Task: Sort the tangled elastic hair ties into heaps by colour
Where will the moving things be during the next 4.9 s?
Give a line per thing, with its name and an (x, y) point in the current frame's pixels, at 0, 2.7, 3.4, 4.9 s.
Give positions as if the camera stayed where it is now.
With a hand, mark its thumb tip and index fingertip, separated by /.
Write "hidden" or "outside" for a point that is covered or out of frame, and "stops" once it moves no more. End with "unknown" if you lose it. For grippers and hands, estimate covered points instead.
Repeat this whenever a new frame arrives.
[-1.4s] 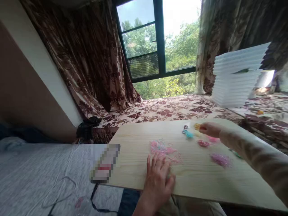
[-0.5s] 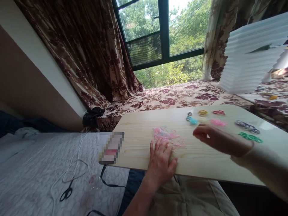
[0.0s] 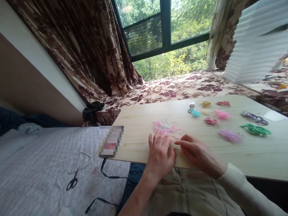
left hand: (172, 148)/(173, 141) (171, 148)/(174, 140) (167, 146)/(171, 139) (168, 145)/(169, 137)
right hand: (182, 145)/(173, 145) (210, 121)/(212, 124) (185, 140)/(178, 139) (184, 142)/(178, 140)

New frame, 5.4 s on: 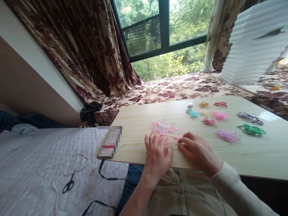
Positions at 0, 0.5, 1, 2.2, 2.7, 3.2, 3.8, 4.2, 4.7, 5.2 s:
pale yellow hair tie: (177, 141) (178, 141) (206, 111) hidden hidden hidden hidden hidden hidden hidden
left hand: (166, 146)/(169, 137) (166, 146)/(169, 137) (167, 146)/(169, 136) (167, 146)/(169, 137) (172, 148)/(174, 137) (170, 145)/(168, 134) (171, 146)/(171, 135) (170, 146)/(169, 135) stops
right hand: (180, 142)/(179, 144) (180, 140)/(180, 145) (206, 110)/(209, 114) (211, 99)/(217, 102) (191, 140)/(182, 138) (191, 142)/(180, 140) (191, 143)/(183, 144) (188, 143)/(180, 144) (182, 142)/(181, 144) (188, 140)/(185, 141)

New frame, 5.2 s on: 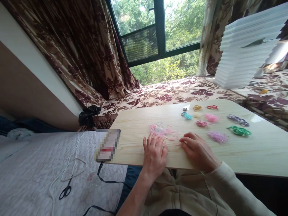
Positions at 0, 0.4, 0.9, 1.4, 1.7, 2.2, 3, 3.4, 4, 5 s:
thin pink hair tie: (180, 142) (179, 144) (202, 134) (214, 116) hidden hidden hidden hidden hidden hidden
right hand: (182, 142)/(179, 143) (180, 143)/(180, 145) (203, 133)/(202, 135) (211, 113)/(213, 112) (216, 112)/(217, 115) (187, 143)/(184, 146) (178, 145)/(172, 145) (178, 144)/(171, 141) (180, 140)/(173, 138) (179, 142)/(176, 142)

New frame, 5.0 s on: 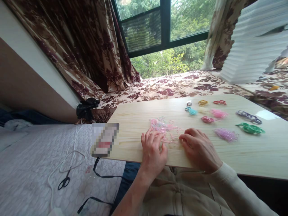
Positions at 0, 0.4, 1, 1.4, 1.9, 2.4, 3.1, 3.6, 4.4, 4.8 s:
pale yellow hair tie: (179, 139) (177, 139) (183, 138) (228, 112) (205, 105) hidden hidden hidden hidden hidden
right hand: (183, 139)/(179, 138) (179, 138)/(178, 139) (187, 135)/(185, 139) (229, 110)/(229, 115) (201, 104)/(202, 101) (211, 114)/(209, 115) (183, 137)/(174, 138) (183, 140)/(176, 141) (176, 142)/(180, 145) (176, 141)/(179, 145)

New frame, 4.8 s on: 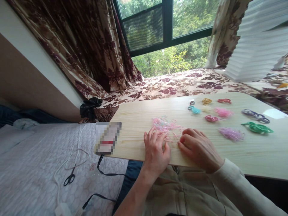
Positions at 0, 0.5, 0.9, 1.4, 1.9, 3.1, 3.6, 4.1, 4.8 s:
pale yellow hair tie: (178, 143) (179, 141) (179, 141) (210, 119) (210, 105) hidden hidden hidden hidden
thin pink hair tie: hidden hidden hidden (189, 138) (189, 138) (187, 137) (190, 141) (190, 141) (240, 123)
right hand: (179, 141)/(182, 145) (179, 140)/(182, 144) (181, 139)/(181, 143) (209, 117)/(211, 121) (204, 99)/(214, 103) (195, 138)/(189, 138) (199, 138)/(193, 137) (196, 138)/(194, 142) (239, 120)/(237, 124)

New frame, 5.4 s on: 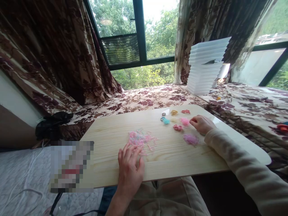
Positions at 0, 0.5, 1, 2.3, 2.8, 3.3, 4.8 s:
left hand: (138, 157)/(143, 149) (138, 157)/(143, 149) (139, 157)/(143, 149) (141, 154)/(142, 151) (141, 155)/(142, 155) (139, 155)/(141, 152) (140, 153)/(143, 151)
right hand: (189, 120)/(190, 123) (195, 126)/(186, 127) (207, 123)/(198, 122) (161, 148)/(157, 148) (161, 148)/(157, 148) (148, 150)/(146, 150) (148, 149)/(148, 152)

